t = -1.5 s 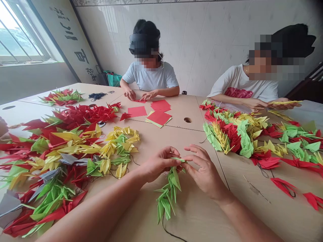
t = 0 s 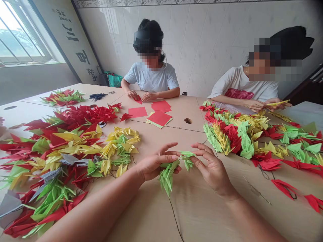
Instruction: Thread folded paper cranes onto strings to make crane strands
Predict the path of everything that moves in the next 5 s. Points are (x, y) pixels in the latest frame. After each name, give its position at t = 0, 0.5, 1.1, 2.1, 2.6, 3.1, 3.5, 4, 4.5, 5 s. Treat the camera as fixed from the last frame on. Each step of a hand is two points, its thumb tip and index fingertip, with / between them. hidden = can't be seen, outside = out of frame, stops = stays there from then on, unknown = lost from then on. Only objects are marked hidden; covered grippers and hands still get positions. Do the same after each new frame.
strand of green paper cranes on black string: (171, 171) (170, 178) (170, 173) (170, 179) (180, 165) (176, 166) (178, 167) (178, 168) (178, 171) (173, 206)
left hand: (176, 157)/(179, 144) (182, 166)/(181, 146) (179, 161)/(178, 143) (185, 173)/(180, 143) (177, 156)/(177, 142) (173, 147)/(180, 145) (173, 147)/(182, 148) (173, 151)/(174, 151) (176, 207)/(179, 193) (160, 174)/(166, 163)
right hand: (192, 157)/(191, 156) (181, 170)/(177, 166) (183, 167)/(180, 155) (174, 177)/(171, 173) (189, 159)/(186, 159) (174, 175)/(174, 164) (184, 165)/(180, 161) (191, 155)/(187, 147) (186, 164)/(180, 156) (187, 186)/(185, 189)

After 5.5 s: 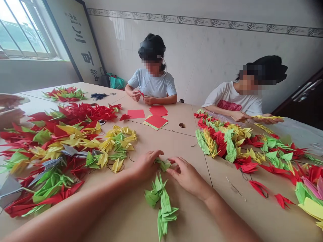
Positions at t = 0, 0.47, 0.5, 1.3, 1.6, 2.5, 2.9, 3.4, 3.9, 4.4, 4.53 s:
strand of green paper cranes on black string: (161, 197) (162, 196) (161, 196) (162, 196) (162, 195) (161, 193) (161, 192) stops
left hand: (155, 164)/(164, 155) (163, 166)/(163, 154) (163, 166)/(163, 153) (164, 165)/(165, 150) (163, 163)/(163, 152) (160, 159)/(163, 162) (163, 158)/(161, 161) (164, 160)/(163, 158) (165, 166)/(162, 162) (164, 166)/(163, 162) (165, 167)/(165, 165)
right hand: (169, 169)/(167, 161) (164, 170)/(160, 163) (164, 170)/(160, 163) (169, 162)/(168, 164) (169, 161)/(167, 166) (172, 157)/(171, 164) (173, 157)/(172, 164) (172, 158)/(171, 165) (167, 163)/(168, 168) stops

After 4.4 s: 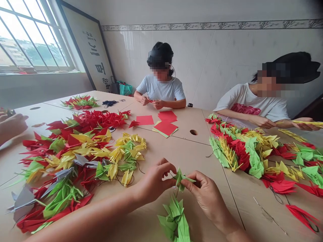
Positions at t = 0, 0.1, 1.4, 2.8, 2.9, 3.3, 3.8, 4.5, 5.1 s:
strand of green paper cranes on black string: (176, 212) (175, 212) (175, 212) (177, 216) (178, 217) (178, 221) stops
left hand: (178, 182)/(177, 176) (180, 184)/(179, 181) (182, 188)/(176, 186) (178, 184)/(179, 186) (178, 184)/(179, 186) (181, 186)/(181, 183) (182, 185)/(177, 180) (181, 178)/(177, 176) (181, 177)/(177, 176)
right hand: (181, 179)/(183, 184) (181, 179)/(184, 184) (180, 183)/(181, 187) (180, 181)/(180, 185) (180, 180)/(181, 185) (182, 180)/(184, 186) (182, 181)/(181, 182) (186, 182)/(183, 186) (189, 188)/(181, 185)

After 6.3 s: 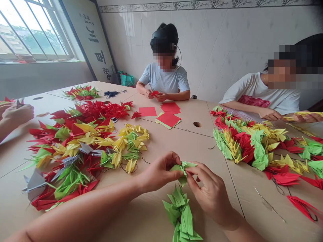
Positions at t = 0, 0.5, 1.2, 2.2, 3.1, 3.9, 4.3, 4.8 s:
left hand: (186, 173)/(180, 166) (185, 174)/(180, 167) (186, 172)/(180, 168) (183, 173)/(182, 170) (186, 175)/(178, 174) (186, 174)/(180, 174) (186, 174)/(181, 177) (179, 158)/(178, 165)
right hand: (190, 172)/(185, 172) (190, 173)/(186, 174) (191, 174)/(185, 174) (185, 170)/(183, 172) (186, 172)/(187, 177) (188, 170)/(188, 178) (186, 172)/(186, 178) (188, 169)/(188, 164)

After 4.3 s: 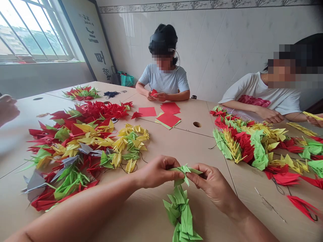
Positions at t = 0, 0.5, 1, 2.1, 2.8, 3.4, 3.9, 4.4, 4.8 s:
strand of green paper cranes on black string: (180, 204) (180, 202) (181, 196) (181, 193) (181, 192) (182, 193) (183, 194) stops
left hand: (185, 175)/(181, 177) (179, 158)/(178, 165) (173, 152)/(173, 157) (169, 149)/(169, 153) (168, 147)/(162, 148) (178, 161)/(179, 161) (182, 167)/(175, 164) (182, 170)/(178, 168) (185, 174)/(180, 170)
right hand: (186, 172)/(186, 178) (187, 169)/(188, 164) (188, 166)/(189, 169) (190, 166)/(193, 170) (192, 163)/(194, 168) (191, 163)/(193, 167) (185, 170)/(185, 173) (188, 168)/(183, 165) (183, 170)/(183, 176)

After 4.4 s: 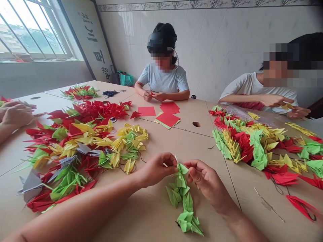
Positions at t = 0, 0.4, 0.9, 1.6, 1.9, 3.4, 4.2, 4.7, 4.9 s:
left hand: (182, 170)/(177, 168) (185, 174)/(179, 170) (184, 174)/(179, 171) (184, 178)/(181, 172) (183, 172)/(179, 172) (179, 178)/(180, 171) (184, 175)/(180, 169) (183, 172)/(180, 169) (184, 176)/(181, 170)
right hand: (187, 168)/(182, 165) (182, 171)/(182, 176) (182, 172)/(184, 179) (182, 173)/(184, 179) (182, 174)/(185, 180) (182, 175)/(182, 180) (183, 171)/(183, 181) stops

